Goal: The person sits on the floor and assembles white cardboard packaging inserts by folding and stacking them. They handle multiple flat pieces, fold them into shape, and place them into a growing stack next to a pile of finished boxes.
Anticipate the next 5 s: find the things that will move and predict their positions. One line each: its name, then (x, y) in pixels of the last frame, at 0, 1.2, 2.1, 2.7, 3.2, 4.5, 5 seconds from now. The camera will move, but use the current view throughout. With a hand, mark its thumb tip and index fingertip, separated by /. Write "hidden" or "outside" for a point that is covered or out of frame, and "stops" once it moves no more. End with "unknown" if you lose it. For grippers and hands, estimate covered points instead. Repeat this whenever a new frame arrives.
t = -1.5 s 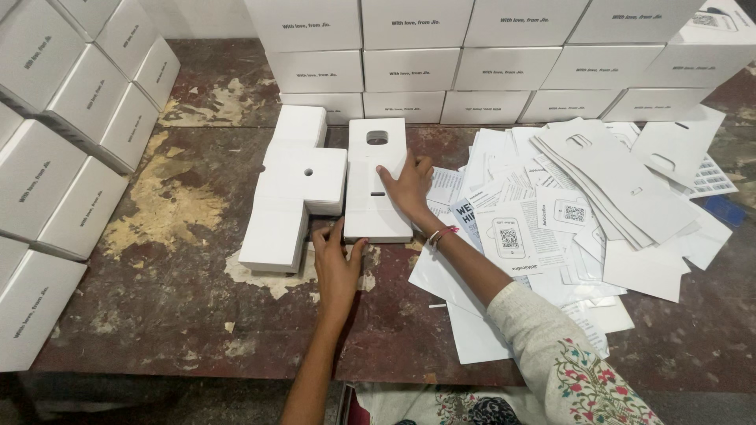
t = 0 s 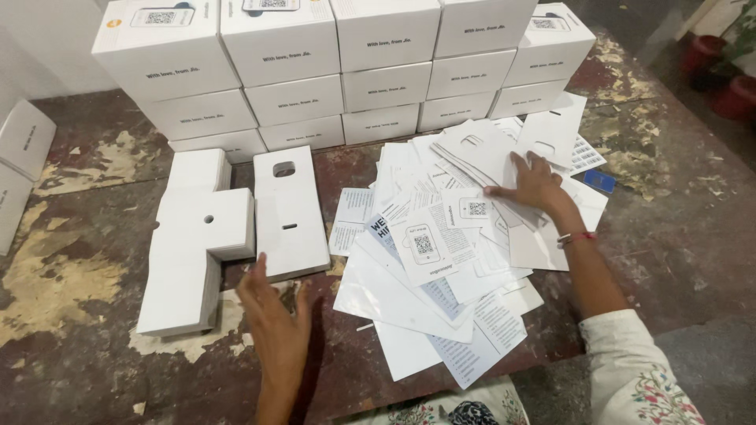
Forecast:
bundle of white cardboard inserts: (493, 172) (466, 183) (396, 221) (411, 213) (413, 218) (414, 231) (403, 227)
white slotted cardboard insert: hidden hidden hidden hidden (446, 171) (451, 191) (451, 191)
left hand: (304, 282)/(258, 252) (418, 230)/(413, 212) (377, 214)/(362, 202) (384, 218)/(369, 208) (386, 218)/(372, 211) (398, 223)/(376, 223) (390, 222)/(367, 214)
right hand: (487, 193)/(517, 153) (465, 194)/(480, 150) (419, 214)/(419, 208) (433, 192)/(435, 206) (446, 185)/(454, 194) (430, 202)/(443, 202) (449, 193)/(473, 168)

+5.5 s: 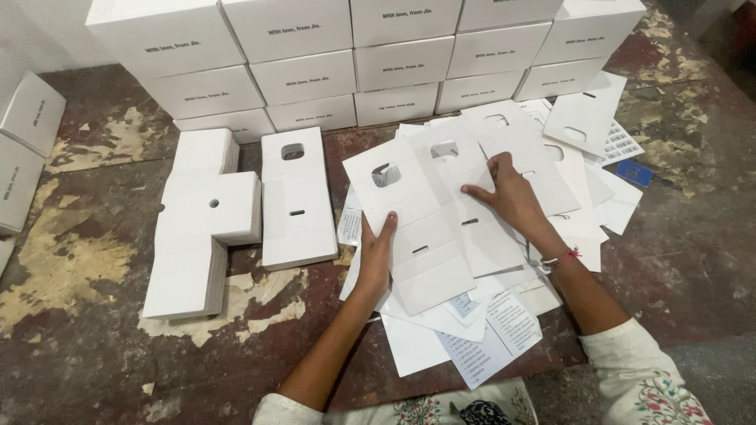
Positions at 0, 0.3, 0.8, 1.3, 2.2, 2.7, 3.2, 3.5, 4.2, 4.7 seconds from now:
bundle of white cardboard inserts: (409, 226) (409, 224) (381, 218) (412, 228) (415, 230) (410, 227) stops
white slotted cardboard insert: (464, 198) (494, 162) (430, 215) hidden hidden hidden hidden hidden hidden hidden
white slotted cardboard insert: (522, 158) (522, 158) (522, 158) (522, 158) (515, 157) (460, 193) (411, 228) hidden hidden hidden
white slotted cardboard insert: (572, 210) (572, 210) (572, 210) (572, 210) (572, 210) (572, 210) (572, 210) (572, 210) (566, 197) (535, 177)
left hand: (395, 216)/(373, 202) (395, 214)/(375, 202) (399, 213)/(376, 201) (411, 219)/(389, 203) (412, 219)/(383, 204) (393, 211)/(374, 201) (404, 217)/(383, 203) stops
right hand: (465, 191)/(495, 172) (519, 143)/(532, 132) (443, 192)/(455, 171) (425, 210)/(436, 182) (518, 161)/(554, 143) (488, 175)/(483, 174) (435, 229)/(455, 219) (490, 172)/(513, 159) (551, 159)/(563, 163) (586, 131)/(582, 139)

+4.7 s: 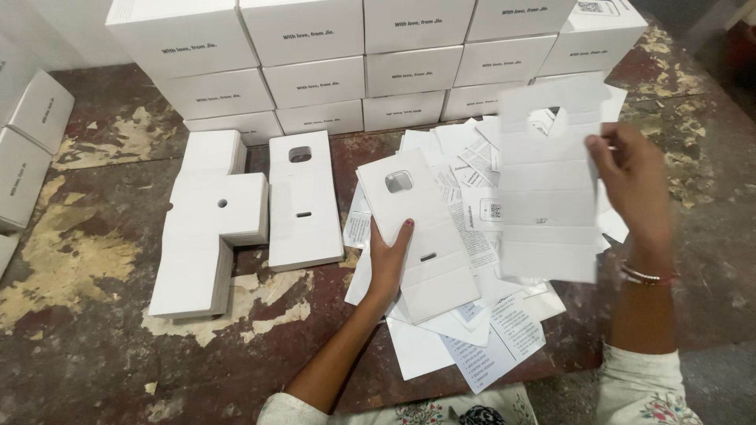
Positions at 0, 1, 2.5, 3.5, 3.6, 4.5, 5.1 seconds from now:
white slotted cardboard insert: (549, 183) (434, 236) hidden hidden hidden hidden hidden
white slotted cardboard insert: (527, 142) (527, 142) (427, 204) (418, 234) (417, 234) hidden hidden
white slotted cardboard insert: (613, 106) (613, 106) (613, 106) (613, 106) (613, 106) (613, 106) (598, 130)
left hand: (412, 221)/(391, 207) (426, 229)/(403, 212) (414, 223)/(380, 210) (410, 219)/(387, 211) (410, 219)/(390, 211) (420, 223)/(400, 212) (423, 222)/(403, 211)
right hand: (594, 141)/(589, 149) (467, 179)/(472, 170) (440, 222)/(437, 205) (441, 215)/(445, 191) (439, 217)/(443, 193) (532, 172)/(542, 150) (586, 145)/(594, 142)

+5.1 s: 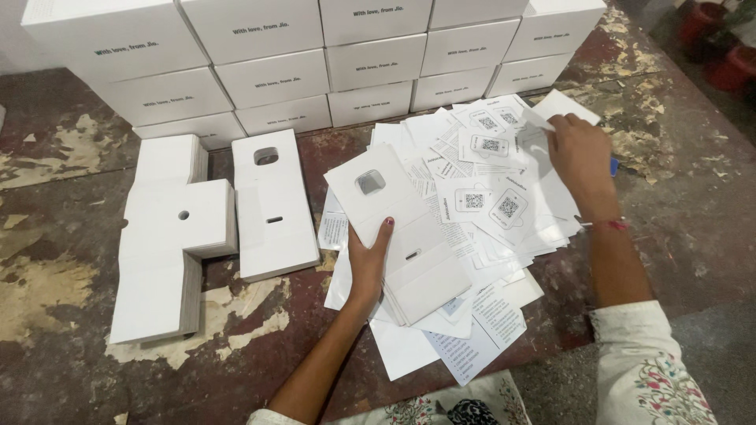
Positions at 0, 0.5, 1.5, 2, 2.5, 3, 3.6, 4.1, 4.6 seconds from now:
bundle of white cardboard inserts: (397, 233) (398, 232) (388, 246) (392, 232) (439, 176) (428, 219) (424, 225) (421, 226) (429, 229)
white slotted cardboard insert: (555, 120) (486, 182) (414, 216) (386, 235) hidden hidden hidden hidden hidden
left hand: (391, 221)/(371, 210) (393, 220)/(372, 210) (372, 219)/(356, 209) (381, 221)/(365, 210) (351, 218)/(342, 201) (380, 220)/(342, 184) (364, 209)/(347, 189) stops
right hand: (547, 131)/(554, 128) (479, 145)/(462, 112) (437, 190)/(440, 188) (411, 220)/(425, 200) (462, 190)/(475, 166) (436, 227)/(436, 210) (427, 236)/(436, 220) (442, 241)/(452, 217) (448, 242)/(470, 219)

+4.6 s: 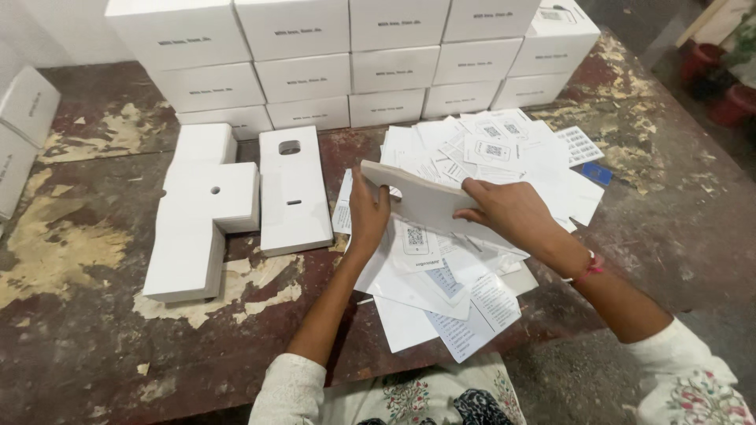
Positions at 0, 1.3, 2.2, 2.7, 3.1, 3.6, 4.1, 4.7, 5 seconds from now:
bundle of white cardboard inserts: (439, 208) (304, 177) (290, 186) (291, 186) (288, 187) (288, 185) (289, 187) (290, 187) (295, 177)
left hand: (383, 186)/(370, 168) (263, 252)/(245, 230) (279, 255)/(257, 232) stops
right hand: (456, 217)/(477, 198) (326, 173)/(321, 179) (311, 180)/(314, 185) (311, 181)/(319, 179) (310, 186)/(323, 173) (317, 179)/(327, 170) (324, 179)/(326, 171) (336, 176)/(332, 171) (340, 179)/(334, 173)

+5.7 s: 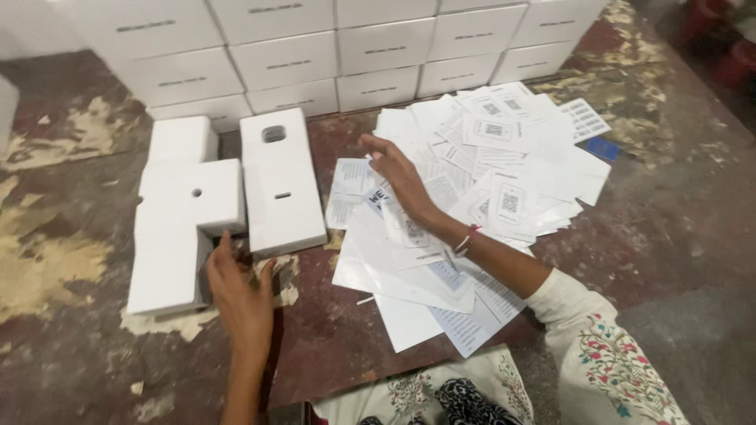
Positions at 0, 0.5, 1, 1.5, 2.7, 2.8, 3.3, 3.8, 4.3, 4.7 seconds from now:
white QR code card: (491, 130) (491, 130) (491, 130) (460, 135) (419, 180) (416, 196) (403, 201) (366, 186) (347, 177) (337, 173)
white QR code card: (415, 234) (415, 234) (415, 234) (415, 234) (415, 234) (415, 234) (415, 234) (415, 234) (415, 234) (418, 187)
left hand: (269, 262)/(221, 231) (402, 192)/(396, 165) (414, 196)/(413, 178) (413, 195)/(409, 177) (400, 181)/(370, 150) (406, 188)/(384, 158) (397, 188)/(390, 185) (352, 176)/(343, 166) (331, 173)/(309, 163) (318, 172)/(305, 166)
right hand: (377, 161)/(366, 141) (464, 138)/(483, 106) (471, 147)/(482, 134) (470, 146)/(478, 130) (438, 170)/(437, 161) (430, 174)/(429, 157) (425, 161)/(423, 152) (412, 185)/(415, 156) (384, 226)/(388, 185) (423, 165)/(429, 151)

